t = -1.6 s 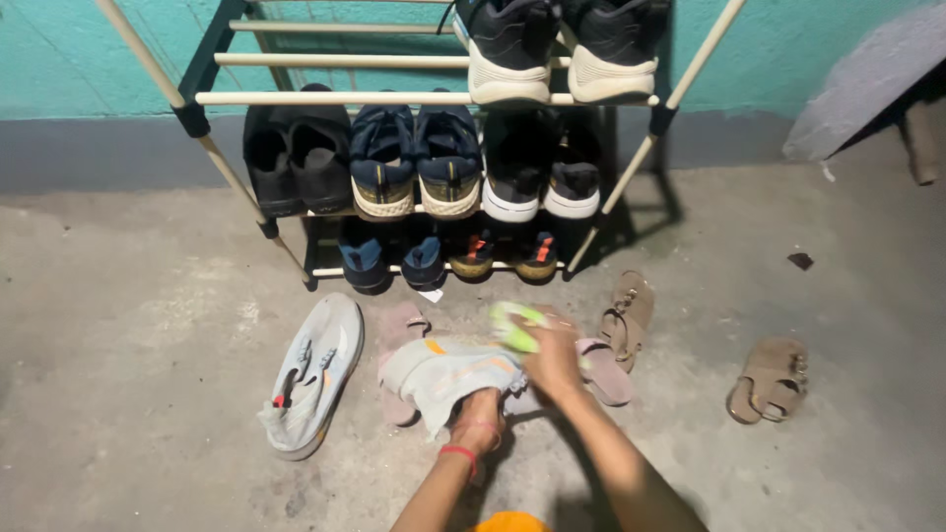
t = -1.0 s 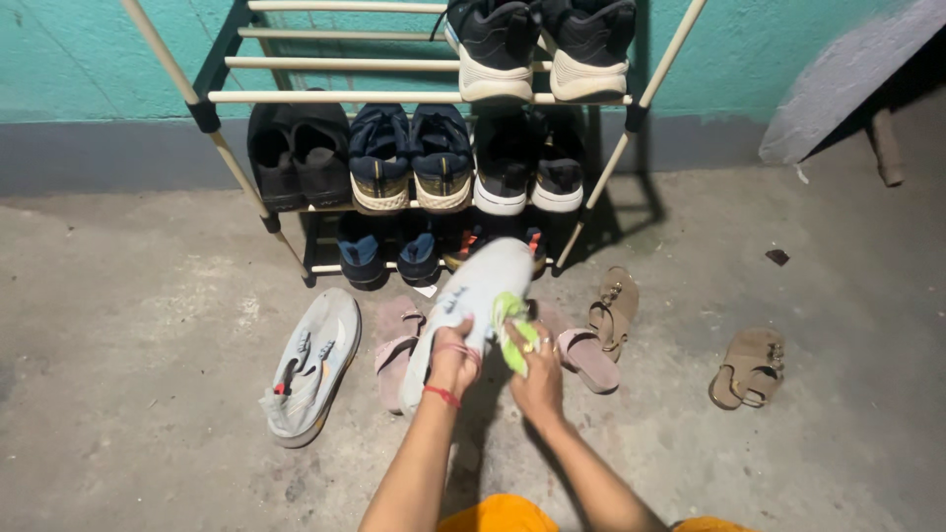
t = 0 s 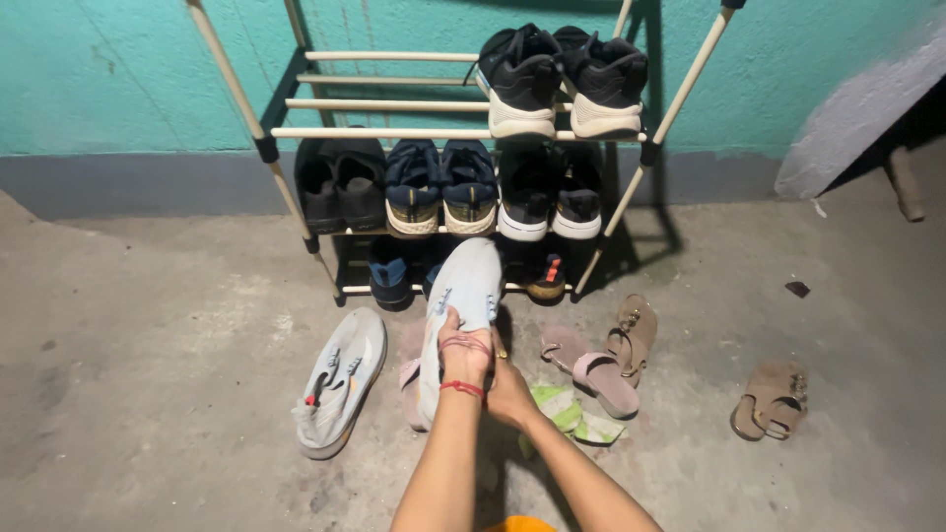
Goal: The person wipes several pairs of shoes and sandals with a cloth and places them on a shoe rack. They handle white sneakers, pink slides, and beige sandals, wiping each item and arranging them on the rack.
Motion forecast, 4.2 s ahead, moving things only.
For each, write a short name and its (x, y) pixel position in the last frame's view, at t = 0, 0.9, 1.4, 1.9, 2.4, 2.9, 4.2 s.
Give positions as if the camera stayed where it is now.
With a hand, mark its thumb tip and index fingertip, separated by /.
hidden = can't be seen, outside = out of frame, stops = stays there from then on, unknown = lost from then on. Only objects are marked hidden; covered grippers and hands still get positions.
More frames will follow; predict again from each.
light grey sneaker: (463, 307) (494, 300) (423, 197) (353, 105) (328, 63) (329, 68) (336, 92)
left hand: (448, 306)/(464, 292) (458, 282)/(424, 269) (416, 184)/(377, 172) (324, 94)/(311, 92) (346, 114)/(317, 68) (344, 108)/(305, 61) (378, 375)/(346, 356)
right hand: (470, 384)/(493, 323) (532, 278)/(528, 260) (476, 182)/(476, 169) (410, 107)/(413, 104) (385, 84)/(385, 77) (381, 71)/(399, 61) (420, 348)/(416, 322)

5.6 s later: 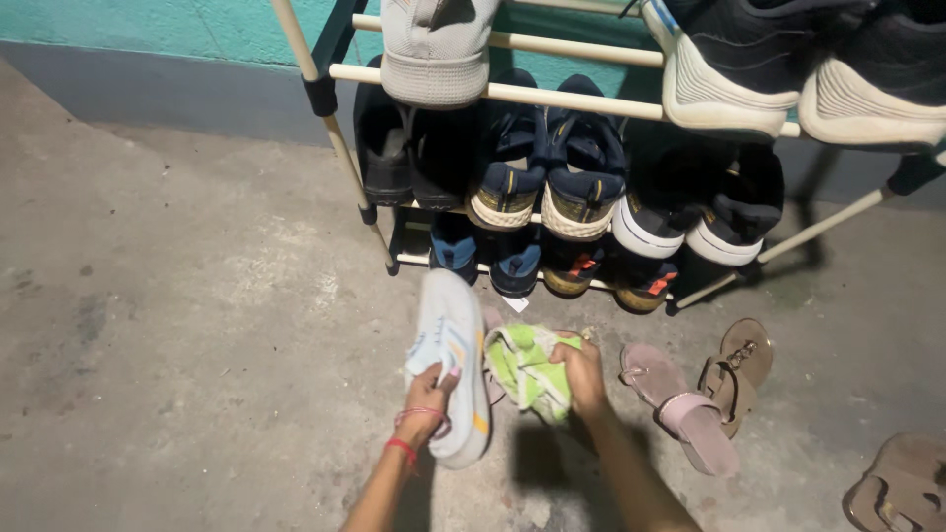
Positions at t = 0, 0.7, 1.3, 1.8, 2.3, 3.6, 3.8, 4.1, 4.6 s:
light grey sneaker: (451, 365) (487, 345) (512, 332) (551, 495) outside outside outside outside outside
green and white cloth: (529, 366) (517, 375) (540, 399) (530, 380) (545, 383) (504, 440) (499, 429) (601, 349) (571, 350)
left hand: (456, 370)/(448, 364) (472, 365)/(480, 363) (506, 348)/(500, 349) (481, 342)/(493, 350) (481, 369)/(490, 374) (493, 411)/(495, 359) (497, 412)/(497, 365) (503, 415)/(495, 368) (498, 416)/(487, 376)
right hand: (555, 358)/(551, 339) (521, 388)/(528, 376) (546, 387)/(557, 371) (536, 398)/(515, 353) (551, 390)/(532, 354) (503, 440)/(487, 376) (501, 428)/(480, 384) (576, 356)/(570, 322) (551, 358)/(544, 325)

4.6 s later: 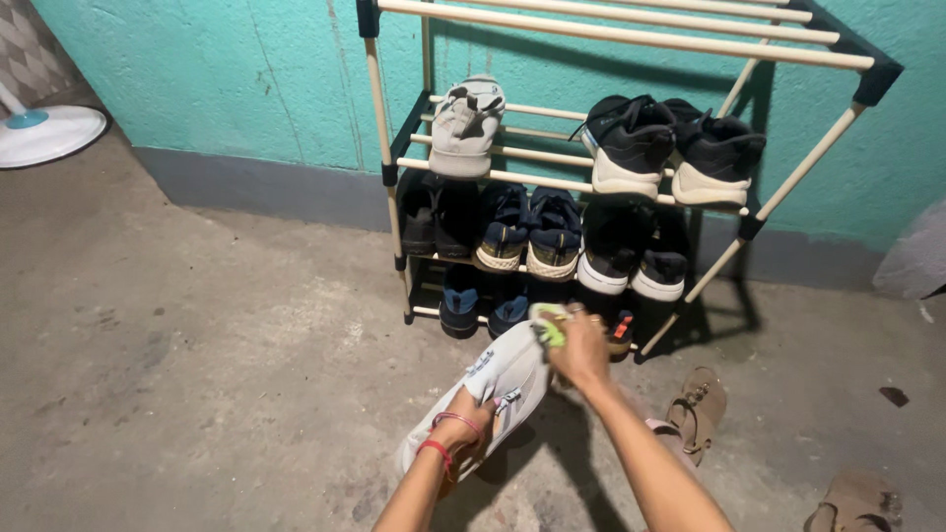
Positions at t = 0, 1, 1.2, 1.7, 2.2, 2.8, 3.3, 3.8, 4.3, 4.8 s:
light grey sneaker: (482, 396) (488, 427) (481, 412) (505, 389) (461, 381) (470, 364) (460, 391) (446, 409) (509, 412) (550, 268)
green and white cloth: (548, 325) (535, 410) (520, 411) (512, 391) (514, 373) (496, 355) (517, 334) (548, 432) stops
left hand: (499, 399)/(491, 371) (491, 426)/(500, 419) (480, 424)/(493, 412) (491, 391)/(502, 390) (484, 374)/(485, 402) (497, 394)/(489, 390) (455, 412)/(459, 409) (445, 406)/(441, 407) (445, 365)/(449, 363) (505, 238)/(478, 207)
right hand: (537, 344)/(532, 321) (517, 403)/(504, 386) (513, 419)/(501, 385) (523, 408)/(511, 378) (514, 388)/(502, 353) (499, 376)/(477, 347) (533, 354)/(519, 335) (492, 380)/(490, 349) (530, 382)/(527, 371) (608, 243)/(601, 235)

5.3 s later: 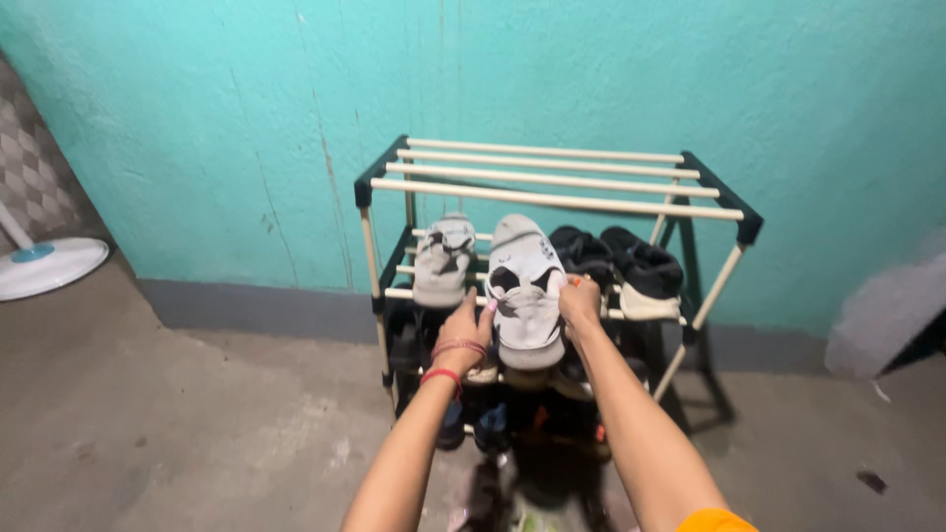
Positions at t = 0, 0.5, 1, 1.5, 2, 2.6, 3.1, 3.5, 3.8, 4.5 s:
light grey sneaker: (526, 293) (513, 258) (506, 265) (513, 277) stops
green and white cloth: (538, 519) (538, 519) (538, 519) (538, 519) (538, 519) outside outside (532, 492) (507, 450) (498, 462)
left hand: (494, 303)/(472, 286) (511, 277)/(491, 259) (503, 300)/(483, 268) (510, 376)/(491, 334) (524, 482)/(504, 445) (484, 518)/(492, 523) (463, 511)/(473, 511) (462, 496)/(473, 494) (479, 479)/(493, 483) (493, 488)/(494, 499)
right hand: (563, 287)/(555, 276) (543, 259)/(540, 258) (532, 257)/(534, 250) (547, 344)/(542, 333) (563, 489)/(558, 459) outside/(543, 513) outside (541, 504)/(549, 480) (520, 479)/(514, 445) (519, 474)/(488, 449)

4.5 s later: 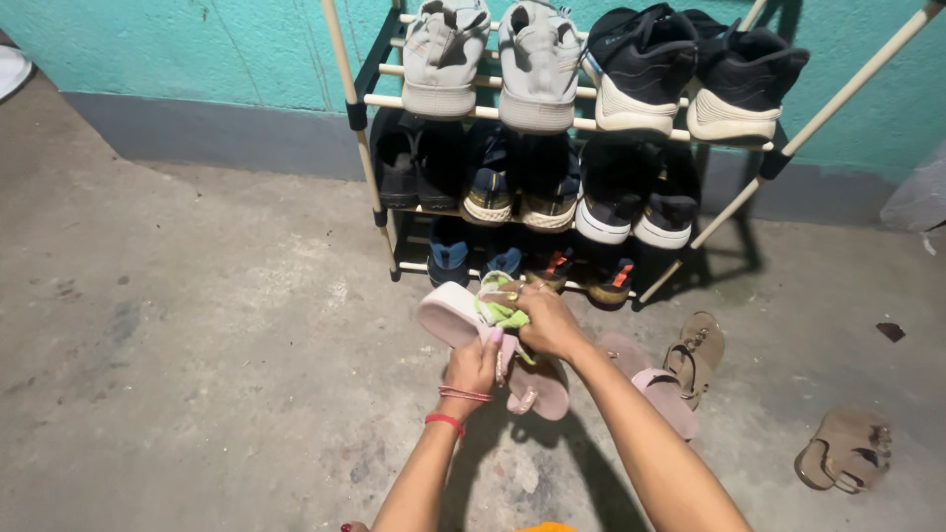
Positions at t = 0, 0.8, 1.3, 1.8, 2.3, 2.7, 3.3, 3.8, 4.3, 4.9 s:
green and white cloth: (504, 309) (506, 285) (541, 307) (533, 316) (566, 340) (551, 299) (561, 347) (557, 363) (527, 382) (558, 322)
pink slide sandal: (492, 350) (462, 307) (464, 311) (458, 319) (495, 313) (505, 326) (505, 331) (500, 331) (499, 298) (538, 326)
left hand: (496, 335)/(495, 345) (495, 324)/(494, 328) (475, 303)/(485, 314) (458, 296)/(478, 308) (508, 308)/(519, 310) (496, 294)/(525, 299) (491, 292)/(501, 273) (506, 280)/(553, 285) (477, 283)/(492, 273) (506, 285)/(558, 284)
right hand: (527, 321)/(490, 294) (528, 314)/(484, 286) (555, 349)/(522, 309) (539, 356)/(516, 328) (567, 334)/(566, 311) (548, 343)/(536, 305) (577, 370)/(553, 342) (569, 382)/(547, 366) (536, 429)/(511, 401) (563, 367)/(541, 327)

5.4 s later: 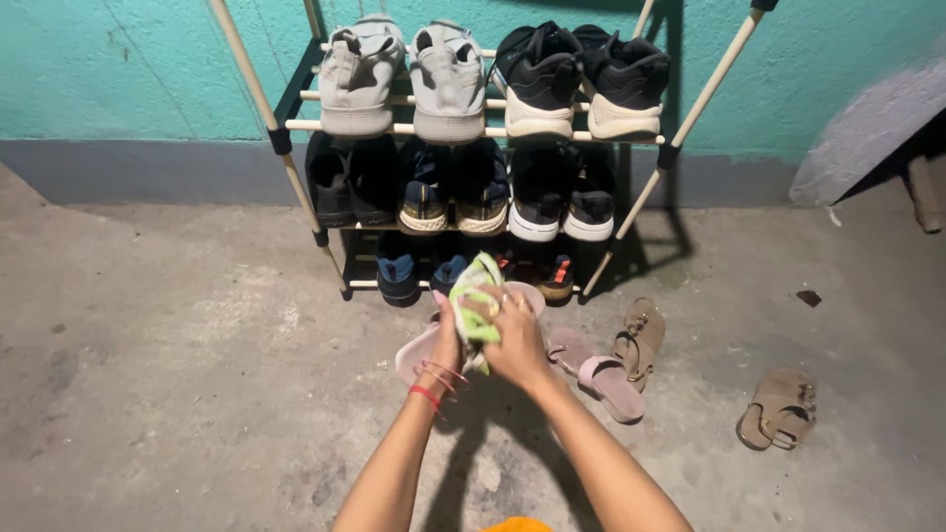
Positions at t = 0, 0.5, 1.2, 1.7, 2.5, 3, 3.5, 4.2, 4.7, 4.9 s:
green and white cloth: (476, 303) (516, 295) (504, 292) (506, 418) (547, 370) (535, 389) (517, 249) (550, 398) stops
pink slide sandal: (466, 332) (467, 318) (464, 312) (435, 321) (437, 376) (443, 381) (482, 319) (456, 318) (483, 317) (494, 318)
left hand: (437, 293)/(480, 285) (436, 287)/(443, 268) (398, 293)/(430, 272) (383, 312)/(419, 281) (491, 378)/(478, 351) (481, 412)/(484, 366) (482, 303)/(459, 286) (410, 291)/(412, 307) (433, 319)/(436, 339) (443, 323)/(463, 326)
right hand: (496, 339)/(468, 306) (533, 343)/(510, 310) (514, 317)/(501, 273) (517, 423)/(502, 402) (556, 400)/(562, 375) (541, 424)/(544, 403) (521, 327)/(500, 287) (502, 377)/(527, 329) (478, 346)/(510, 319) (511, 347)/(517, 329)

